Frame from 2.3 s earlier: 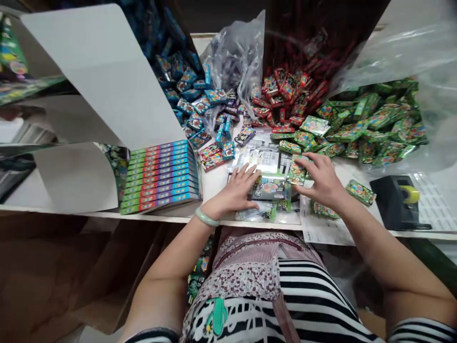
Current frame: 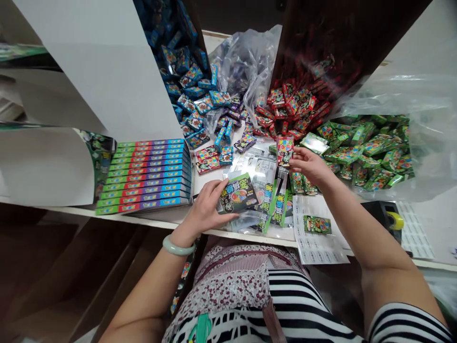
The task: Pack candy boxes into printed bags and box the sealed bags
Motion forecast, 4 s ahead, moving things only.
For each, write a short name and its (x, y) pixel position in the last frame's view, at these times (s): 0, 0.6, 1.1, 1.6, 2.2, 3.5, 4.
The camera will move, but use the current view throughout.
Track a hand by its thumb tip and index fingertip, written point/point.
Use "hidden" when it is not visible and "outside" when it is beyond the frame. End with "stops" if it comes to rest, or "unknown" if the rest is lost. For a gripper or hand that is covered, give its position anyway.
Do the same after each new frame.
printed candy bag: (239, 194) (235, 202) (241, 202) (254, 207) (234, 197) (246, 208) (232, 204)
red candy box: (284, 152) (263, 186) (271, 195) (277, 200) hidden hidden hidden
purple candy box: (245, 143) (245, 143) (245, 143) (245, 143) (245, 143) (273, 192) hidden
left hand: (237, 214)/(230, 178) (236, 217)/(226, 181) (241, 218)/(236, 182) (246, 225)/(246, 187) (242, 218)/(233, 180) (243, 228)/(241, 187) (243, 221)/(235, 183)
right hand: (287, 161)/(287, 150) (273, 199)/(257, 177) (274, 207)/(262, 180) (275, 214)/(264, 188) (261, 160)/(257, 156) (278, 210)/(267, 197) (260, 206)/(251, 189)

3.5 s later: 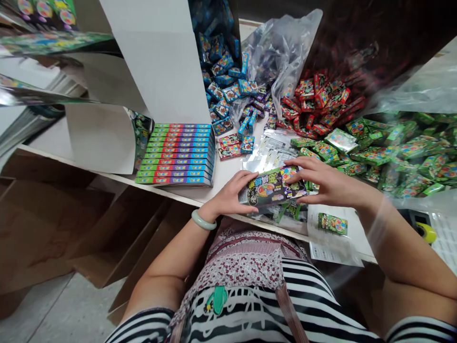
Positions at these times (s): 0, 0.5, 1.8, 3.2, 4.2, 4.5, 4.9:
printed candy bag: (271, 187) (262, 182) (240, 172) (269, 183) (275, 215) stops
blue candy box: (247, 144) (247, 144) (277, 170) (285, 177) hidden hidden hidden
left hand: (259, 212)/(261, 173) (260, 206)/(256, 168) (241, 196)/(231, 162) (271, 210)/(256, 171) (268, 187)/(269, 179) (275, 188)/(271, 187) (270, 196)/(270, 196)
right hand: (297, 199)/(287, 185) (280, 192)/(272, 175) (277, 184)/(270, 160) (284, 197)/(286, 173) (291, 194)/(293, 185) (286, 189)/(291, 189) (287, 199)/(289, 198)

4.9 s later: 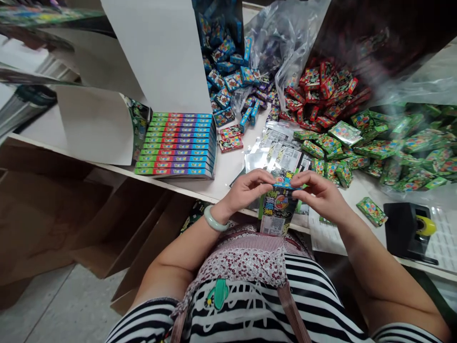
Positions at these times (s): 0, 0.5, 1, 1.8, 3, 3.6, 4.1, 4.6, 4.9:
printed candy bag: (277, 208) (282, 203) (282, 203) (288, 206) (284, 204) (204, 143) (154, 90) (133, 108) (156, 124)
left hand: (274, 187)/(273, 188) (274, 181)/(273, 179) (273, 179)/(271, 175) (285, 182)/(280, 180) (281, 207)/(281, 194) (192, 172)/(200, 155) (171, 138)/(171, 139) (164, 141)/(169, 139) (132, 136)/(132, 134)
right hand: (291, 190)/(293, 190) (303, 191)/(299, 179) (328, 191)/(325, 186) (324, 187)/(325, 188) (290, 177)/(290, 175) (222, 152)/(226, 146) (176, 106)/(172, 91) (163, 117)/(142, 100) (177, 127)/(161, 121)

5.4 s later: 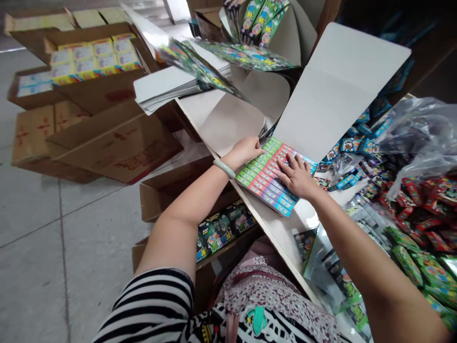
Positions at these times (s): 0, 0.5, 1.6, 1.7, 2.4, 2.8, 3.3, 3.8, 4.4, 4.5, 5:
filled printed display box: (275, 176) (281, 177) (276, 182) (279, 182) (277, 177) (279, 178) (280, 176) (284, 179) stops
left hand: (264, 152)/(259, 150) (293, 102)/(287, 102) (263, 144)/(260, 135) (252, 167)/(251, 153) (243, 182)/(245, 169) (246, 186)/(245, 172) (246, 190)/(245, 171) (246, 189)/(247, 173) (246, 187)/(249, 174) (246, 187)/(249, 174) (247, 177)/(244, 162)
right hand: (277, 172)/(277, 162) (389, 105)/(359, 128) (317, 178)/(318, 162) (297, 209)/(300, 184) (287, 213)/(284, 200) (287, 214)/(284, 203) (289, 214)/(287, 203) (293, 216)/(290, 204) (295, 217)/(293, 203) (295, 217)/(292, 204) (293, 214)/(297, 198)

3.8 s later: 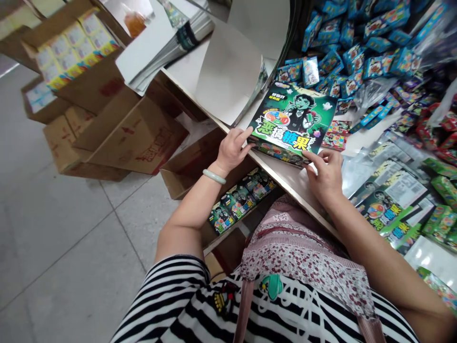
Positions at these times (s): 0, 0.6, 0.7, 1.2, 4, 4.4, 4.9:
filled printed display box: (293, 122) (294, 120) (294, 120) (296, 122) (341, 115) (326, 114) (318, 108)
left hand: (252, 145)/(250, 128) (253, 143)/(253, 129) (253, 143)/(253, 130) (251, 132)/(246, 118) (306, 131)/(317, 78) (292, 139)/(299, 101) (292, 138)/(312, 96)
right hand: (307, 163)/(303, 151) (310, 164)/(306, 149) (310, 164)/(305, 150) (307, 161)/(310, 143) outside (372, 124)/(384, 57) (310, 116)/(328, 107)

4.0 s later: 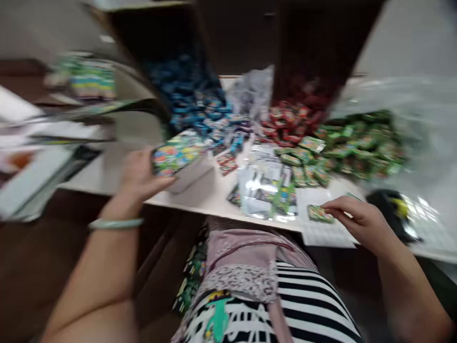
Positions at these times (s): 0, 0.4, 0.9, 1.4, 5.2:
filled printed display box: (182, 160) (153, 166) (166, 162) (158, 162) hidden
left hand: (176, 175)/(160, 150) (173, 184)/(157, 164) (172, 183)/(164, 159) (171, 180)/(157, 152) unknown
right hand: (327, 211)/(321, 212) (157, 166)/(149, 144) (166, 168)/(174, 160) (178, 168)/(186, 160) (187, 223)/(165, 217)

